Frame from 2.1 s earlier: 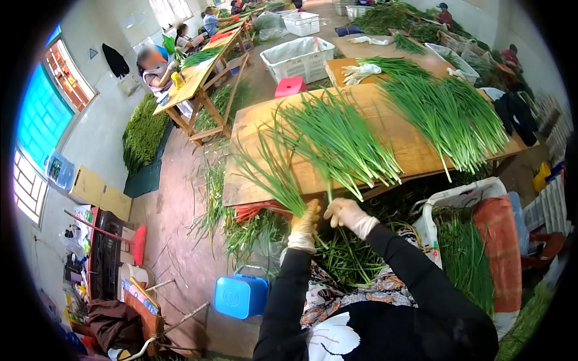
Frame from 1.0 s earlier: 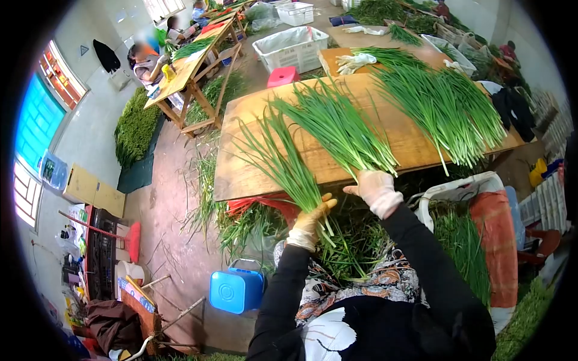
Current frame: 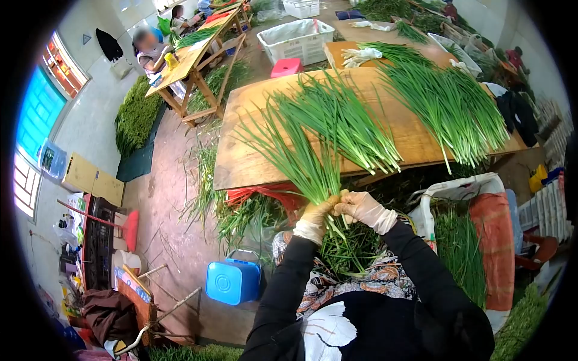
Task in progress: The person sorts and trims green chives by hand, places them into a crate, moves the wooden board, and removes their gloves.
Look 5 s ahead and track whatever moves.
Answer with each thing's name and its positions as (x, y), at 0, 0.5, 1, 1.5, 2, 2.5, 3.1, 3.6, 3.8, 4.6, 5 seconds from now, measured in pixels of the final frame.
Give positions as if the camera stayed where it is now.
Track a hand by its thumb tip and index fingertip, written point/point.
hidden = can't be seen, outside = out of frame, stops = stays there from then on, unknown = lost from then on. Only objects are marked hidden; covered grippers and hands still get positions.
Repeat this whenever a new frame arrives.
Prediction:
thick bunch of green chives: (305, 169) (295, 163) (307, 169) (277, 134) (276, 141) (291, 161) (283, 159) (293, 162) stops
left hand: (335, 199)/(336, 191) (327, 193)/(327, 185) (342, 198)/(343, 192) (314, 158)/(312, 149) (306, 155)/(311, 149) (322, 190)/(322, 187) (313, 188)/(313, 182) (320, 184)/(322, 183) (326, 191)/(328, 188) (331, 188)/(337, 183) (328, 193)/(329, 190)
right hand: (338, 205)/(339, 210) (374, 235)/(385, 237) (343, 211)/(350, 218) (368, 195)/(384, 198) (385, 123)/(390, 134) (332, 222)/(344, 218) (364, 232)/(374, 229) (340, 210)/(354, 211) (341, 218)/(347, 223) (349, 208)/(346, 221) (339, 213)/(347, 218)

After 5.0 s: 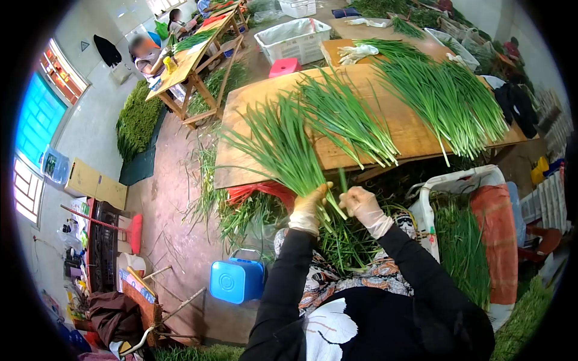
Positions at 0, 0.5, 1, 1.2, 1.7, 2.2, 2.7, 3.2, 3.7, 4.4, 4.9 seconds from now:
thick bunch of green chives: (291, 159) (293, 161) (274, 154) (263, 161) (282, 167) (282, 166) (291, 172) (292, 172) (300, 169) (249, 74) (250, 73)
left hand: (325, 189)/(327, 185) (324, 187)/(325, 185) (310, 183)/(312, 173) (292, 181)/(304, 175) (321, 194)/(320, 189) (317, 194)/(314, 193) (322, 217)/(321, 211) (316, 227)/(319, 216) (336, 214)/(335, 205) (311, 138)/(298, 123) (297, 121)/(291, 109)
right hand: (337, 207)/(344, 212) (331, 193)/(340, 185) (358, 169)/(374, 166) (351, 162)/(354, 171) (342, 208)/(333, 223) (354, 240)/(358, 244) (354, 137)/(347, 146) (337, 138)/(333, 146) (350, 220)/(347, 207) (290, 175)/(294, 144) (272, 113)/(260, 115)

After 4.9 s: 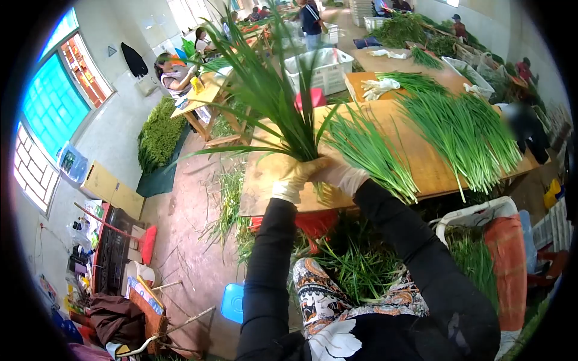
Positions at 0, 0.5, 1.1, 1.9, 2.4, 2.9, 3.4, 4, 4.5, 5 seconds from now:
thick bunch of green chives: (287, 113) (245, 148) (343, 133) hidden hidden hidden hidden hidden hidden hidden
thin bunch of green chives: hidden hidden hidden hidden (365, 188) (309, 211) (318, 198) (334, 206) (331, 207) (323, 211)
left hand: (331, 164)/(324, 150) (297, 156)/(290, 132) (236, 163)/(240, 150) (365, 221)/(369, 217) (353, 213)/(363, 212) (335, 213)/(339, 210) (338, 219)/(341, 218) (354, 223)/(353, 220) (356, 231)/(356, 226) (341, 237)/(339, 234)
right hand: (306, 153)/(294, 153) (317, 183)/(325, 159) (427, 156)/(424, 134) (408, 181)/(417, 181) (381, 207)/(372, 220) (367, 238)/(372, 239) (376, 219)/(375, 228) (371, 231)/(366, 239) (366, 232)/(364, 235) (370, 239)/(366, 244)

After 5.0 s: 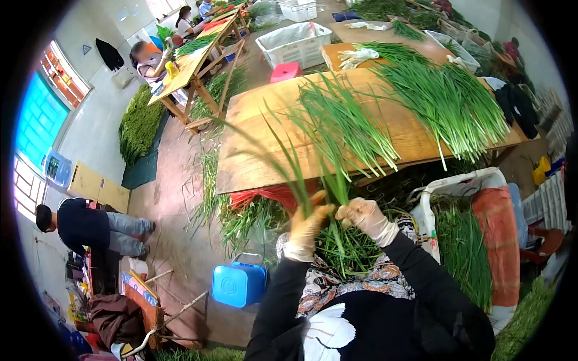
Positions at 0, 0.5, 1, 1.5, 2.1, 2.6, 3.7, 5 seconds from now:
thin bunch of green chives: (296, 180) (264, 172) (260, 167) (288, 170) (301, 166) (309, 176) (297, 160) (293, 158)
left hand: (316, 207)/(315, 204) (295, 197)/(294, 192) (277, 190)/(294, 188) (311, 189)/(311, 191) (322, 185)/(321, 186) (331, 196)/(333, 189) (319, 178)/(322, 177) (306, 179)/(308, 173)
right hand: (347, 207)/(343, 214) (366, 249)/(370, 246) (337, 177)/(338, 188) (333, 209)/(335, 217) (329, 201)/(337, 195) (338, 202)/(345, 203) (352, 199)/(361, 200) (373, 172)/(377, 165)

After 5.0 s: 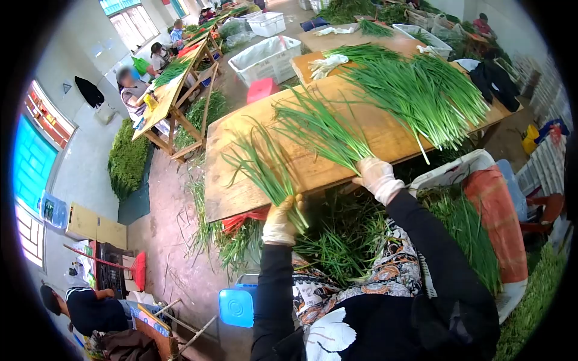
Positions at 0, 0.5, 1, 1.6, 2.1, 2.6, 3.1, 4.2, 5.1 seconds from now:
thin bunch of green chives: (271, 178) (256, 194) (285, 188) (327, 257) (271, 242) (247, 177) (288, 179) (283, 180) (290, 180)
left hand: (286, 197)/(288, 190) (283, 206)/(288, 206) (316, 211)/(314, 204) (287, 274)/(291, 263) (241, 266)/(238, 260) (251, 187)/(260, 183) (317, 206)/(319, 199) (310, 200)/(311, 198) (315, 202)/(315, 197)
right hand: (352, 179)/(356, 171) (341, 212)/(348, 212) (322, 227)/(332, 229) (379, 163)/(387, 163) (369, 174)/(381, 166) (380, 131)/(376, 140) (337, 228)/(346, 232) (330, 235)/(341, 228) (327, 214)/(335, 216)

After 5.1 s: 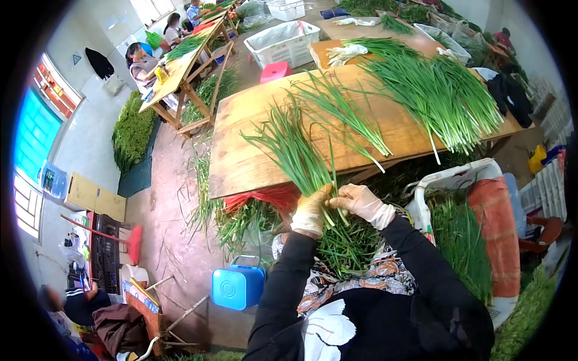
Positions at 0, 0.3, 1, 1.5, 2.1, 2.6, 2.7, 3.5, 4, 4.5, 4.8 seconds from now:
thin bunch of green chives: (302, 162) (301, 165) (297, 159) (307, 159) (253, 138) (245, 155) (258, 155) (277, 158) (286, 158) (313, 157) (289, 158)
left hand: (325, 188)/(325, 183) (329, 189)/(329, 186) (315, 186)/(326, 184) (331, 188)/(332, 181) (260, 173)/(259, 172) (248, 181)/(254, 177) (263, 182)/(271, 176) (308, 176)/(307, 175) (305, 187)/(311, 183) (336, 190)/(338, 185) (326, 183)/(317, 180)
right hand: (336, 201)/(343, 205) (333, 199)/(338, 204) (373, 168)/(384, 167) (344, 207)/(345, 217) (377, 147)/(385, 139) (389, 129)/(390, 133) (389, 131)/(384, 141) (350, 225)/(360, 225) (365, 150)/(375, 150) (336, 205)/(342, 209) (348, 217)/(356, 222)

